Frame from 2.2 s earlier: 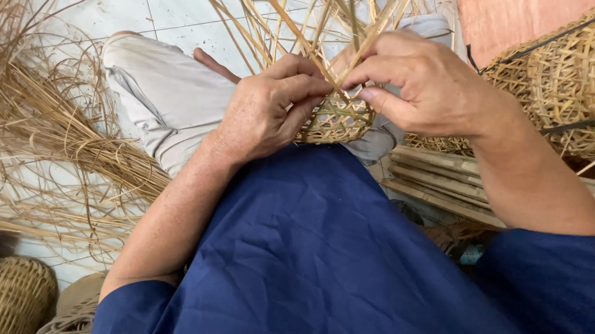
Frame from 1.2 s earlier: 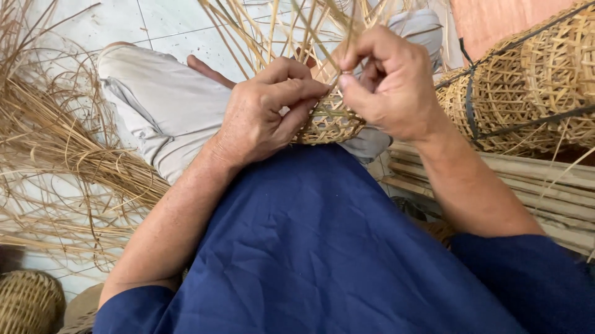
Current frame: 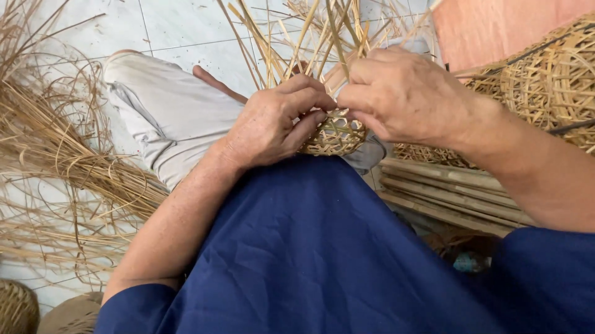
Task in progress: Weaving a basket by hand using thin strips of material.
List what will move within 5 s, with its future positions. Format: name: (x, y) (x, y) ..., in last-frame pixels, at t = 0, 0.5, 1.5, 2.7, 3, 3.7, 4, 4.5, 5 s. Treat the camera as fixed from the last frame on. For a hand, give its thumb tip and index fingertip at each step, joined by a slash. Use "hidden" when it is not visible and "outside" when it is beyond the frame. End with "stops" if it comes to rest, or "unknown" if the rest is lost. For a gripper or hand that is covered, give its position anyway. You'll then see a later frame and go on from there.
small partly woven basket with long loose strips: (328, 121) (325, 122) (329, 115) (332, 119) (339, 121) (329, 115) (335, 112) (343, 120) (334, 125)
left hand: (318, 113)/(333, 104) (302, 111)/(326, 97) (306, 108)/(334, 95) (314, 112)/(323, 97) (326, 115)/(330, 107) (318, 128)/(310, 121) (290, 111)/(314, 82) (361, 96)/(340, 92) (327, 97)/(318, 102)
right hand: (353, 107)/(361, 101) (353, 103)/(350, 96) (354, 117)/(355, 90) (359, 123)/(364, 124) (369, 133)/(371, 127) (352, 115)/(360, 126) (346, 109)/(370, 125) (351, 117)/(364, 125) (340, 123)/(351, 132)

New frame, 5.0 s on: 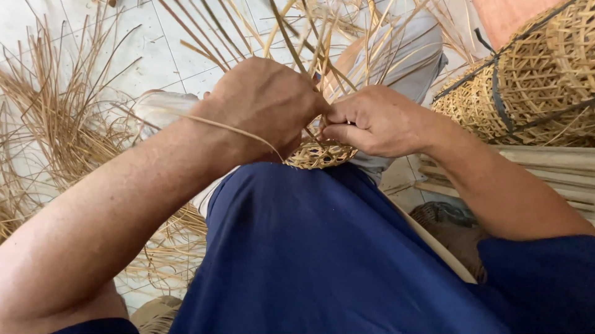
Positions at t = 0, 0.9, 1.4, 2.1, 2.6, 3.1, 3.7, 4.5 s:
left hand: (303, 113)/(298, 118) (328, 127)/(322, 119) (289, 138)/(256, 159) (135, 195)/(120, 199) (289, 156)/(290, 139) (316, 199)/(320, 193) (298, 150)/(299, 134) (264, 157)/(290, 143)
right hand: (325, 135)/(340, 140) (328, 135)/(350, 143) (326, 139)/(352, 145) (330, 135)/(356, 140) (327, 128)/(353, 138) (327, 132)/(350, 138) (326, 139)/(348, 146) (325, 140)/(356, 146)

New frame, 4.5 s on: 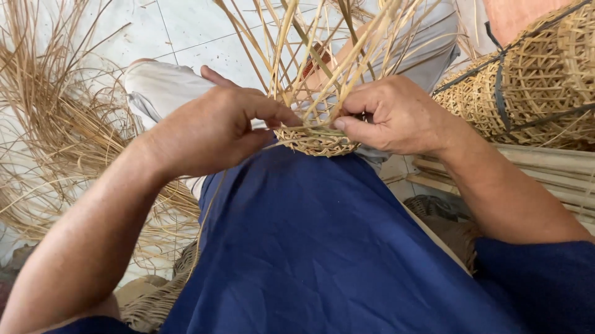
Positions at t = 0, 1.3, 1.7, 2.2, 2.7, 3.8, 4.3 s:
small partly woven basket with long loose strips: (316, 119) (330, 118) (328, 119) (331, 123) (328, 122) (329, 121) (329, 116)
left hand: (269, 136)/(298, 123) (322, 116)/(329, 109) (320, 122)/(327, 106) (340, 112)/(350, 81) (339, 117)/(339, 95) (326, 130)/(322, 125) (323, 124)/(333, 97)
right hand: (335, 123)/(368, 131) (345, 127)/(379, 131) (334, 134)/(366, 135) (338, 128)/(358, 132) (339, 133)/(354, 135) (331, 127)/(335, 128) (337, 126)/(362, 129)

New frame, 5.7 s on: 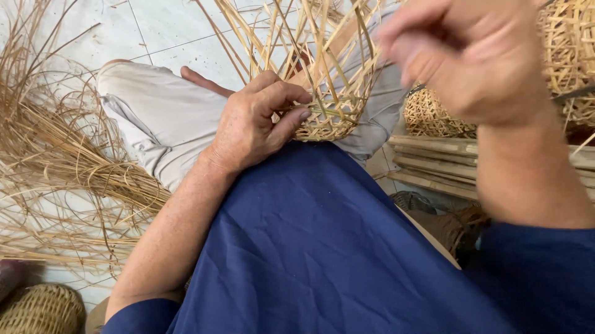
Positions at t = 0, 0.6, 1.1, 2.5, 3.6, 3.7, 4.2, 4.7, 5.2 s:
small partly woven basket with long loose strips: (322, 108) (319, 100) (343, 48) (357, 91) (359, 96) (360, 95) (355, 89) (353, 91) (350, 91)
left hand: (306, 109)/(306, 96) (293, 105)/(298, 87) (304, 49)/(297, 26) (336, 88)/(338, 71) (344, 90)/(344, 88) (343, 88)/(344, 83) (325, 77)/(327, 70) stops
right hand: (393, 34)/(384, 42) (337, 127)/(367, 66) (338, 102)/(386, 30) (405, 105)/(410, 92) (373, 79)/(398, 110) (374, 76)/(399, 108) (417, 59)/(406, 30) (387, 86)/(382, 57) (387, 75)/(371, 67)

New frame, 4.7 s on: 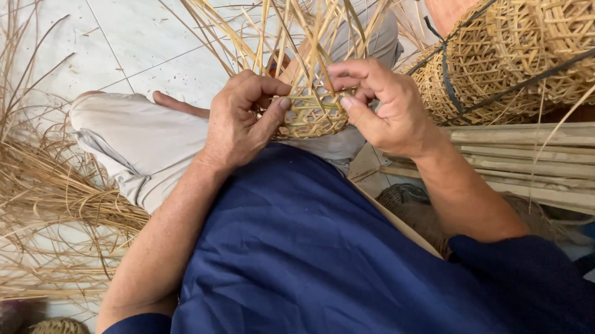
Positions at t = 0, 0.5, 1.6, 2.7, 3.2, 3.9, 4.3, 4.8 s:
small partly woven basket with long loose strips: (311, 106) (309, 107) (301, 99) (293, 107) (312, 114) (298, 111) stops
left hand: (284, 98)/(284, 91) (284, 99)/(285, 91) (241, 88)/(246, 84) (285, 99)/(268, 83) (293, 115)/(278, 115) (290, 106)/(273, 89) (272, 88)/(262, 97) (269, 145)/(252, 71)
right hand: (344, 98)/(334, 71) (342, 87)/(324, 82) (342, 90)/(328, 72) (318, 106)/(307, 92) (316, 106)/(304, 97) (321, 108)/(313, 97) (315, 112)/(312, 100) (326, 109)/(322, 100)

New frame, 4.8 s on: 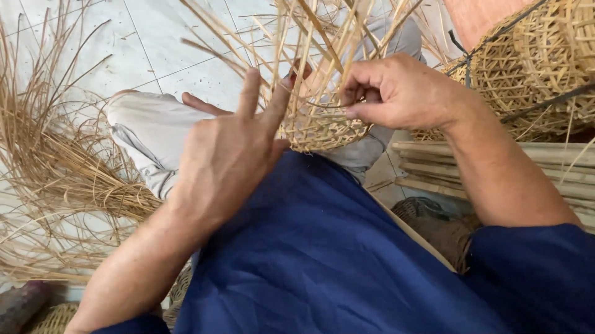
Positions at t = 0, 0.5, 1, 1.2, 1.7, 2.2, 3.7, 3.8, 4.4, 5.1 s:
left hand: (292, 146)/(282, 76) (110, 103)/(1, 86) (288, 92)/(282, 91) (297, 54)/(291, 67) (320, 108)/(321, 100) (333, 114)/(326, 96) (309, 100)/(313, 90) (306, 101)/(314, 89) (315, 105)/(318, 98) (314, 110)/(321, 105)
right hand: (349, 116)/(346, 106) (350, 115)/(344, 108) (326, 129)/(332, 107) (326, 124)/(333, 106) (324, 135)/(328, 117) (326, 133)/(339, 117) (342, 109)/(336, 105) (348, 92)/(334, 94) (326, 90)/(335, 91) (325, 115)/(329, 116)

